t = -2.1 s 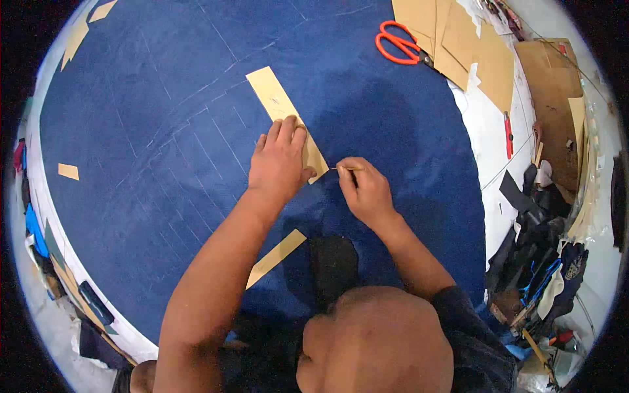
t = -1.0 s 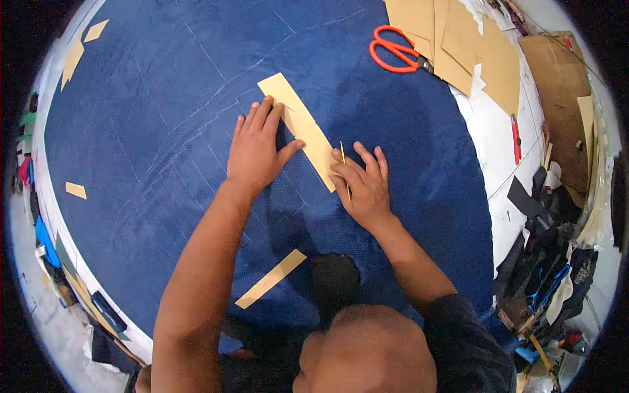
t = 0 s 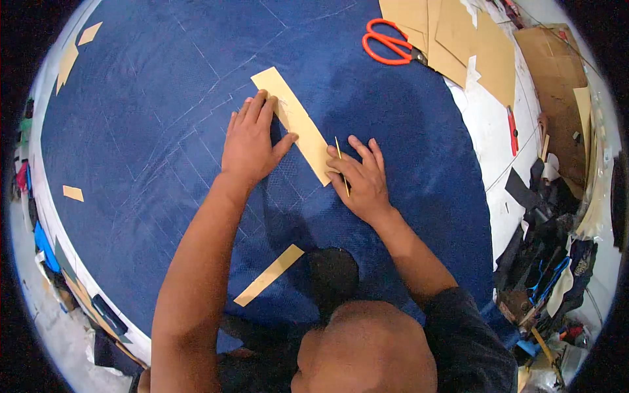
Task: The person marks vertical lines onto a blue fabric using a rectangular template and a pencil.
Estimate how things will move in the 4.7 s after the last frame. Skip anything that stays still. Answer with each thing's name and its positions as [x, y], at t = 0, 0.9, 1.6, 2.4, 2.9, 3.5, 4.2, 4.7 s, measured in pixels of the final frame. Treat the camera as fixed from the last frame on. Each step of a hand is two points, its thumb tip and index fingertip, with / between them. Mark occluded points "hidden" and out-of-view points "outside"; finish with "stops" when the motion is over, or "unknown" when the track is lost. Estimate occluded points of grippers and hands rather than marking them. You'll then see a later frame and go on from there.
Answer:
thin yellow pencil: [342, 166] [342, 165] [342, 166] [357, 139] [258, 69] [256, 71] [263, 66] [279, 60]
left hand: [291, 131]/[270, 93] [295, 137]/[270, 94] [304, 146]/[271, 93] stops
right hand: [331, 172]/[330, 161] [331, 172]/[330, 161] [330, 172]/[330, 159] [334, 144]/[332, 128] [253, 67]/[253, 65] [250, 72]/[251, 67] [260, 62]/[261, 58] [273, 56]/[276, 51]

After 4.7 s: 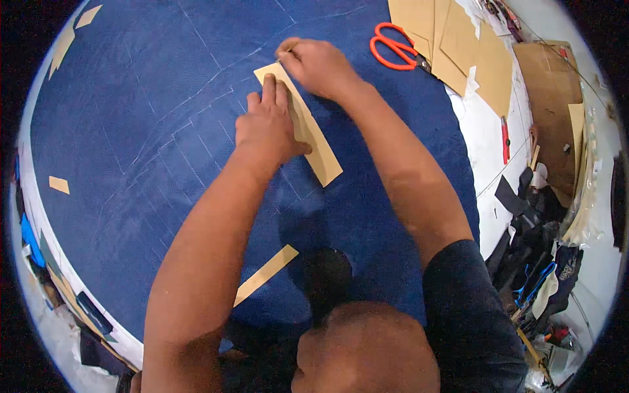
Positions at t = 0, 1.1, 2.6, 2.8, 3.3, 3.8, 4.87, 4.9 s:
thin yellow pencil: [283, 55] [313, 121] [338, 177] [335, 176] [361, 153] [357, 170] [337, 195] [337, 195]
left hand: [303, 148]/[278, 78] [299, 148]/[276, 75] [293, 145]/[277, 79] [297, 141]/[286, 86] [317, 164]/[315, 126] stops
right hand: [278, 50]/[280, 46] [311, 120]/[308, 112] [330, 178]/[327, 166] [327, 179]/[324, 166] [352, 165]/[347, 153] [348, 168]/[347, 160] [332, 192]/[332, 187] [332, 192]/[332, 186]

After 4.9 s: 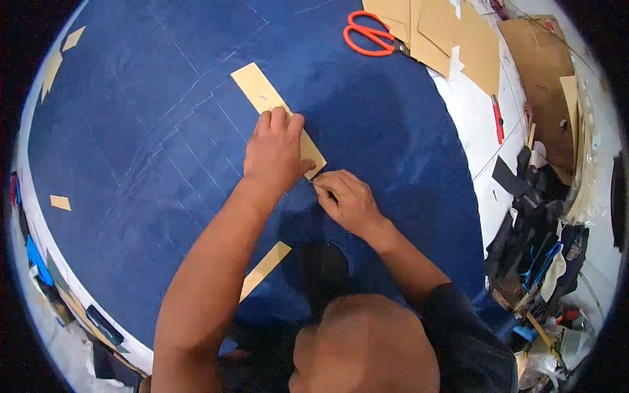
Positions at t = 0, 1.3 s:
thin yellow pencil: [325, 189] [339, 166]
right hand: [320, 186]/[319, 180] [331, 165]/[334, 161]

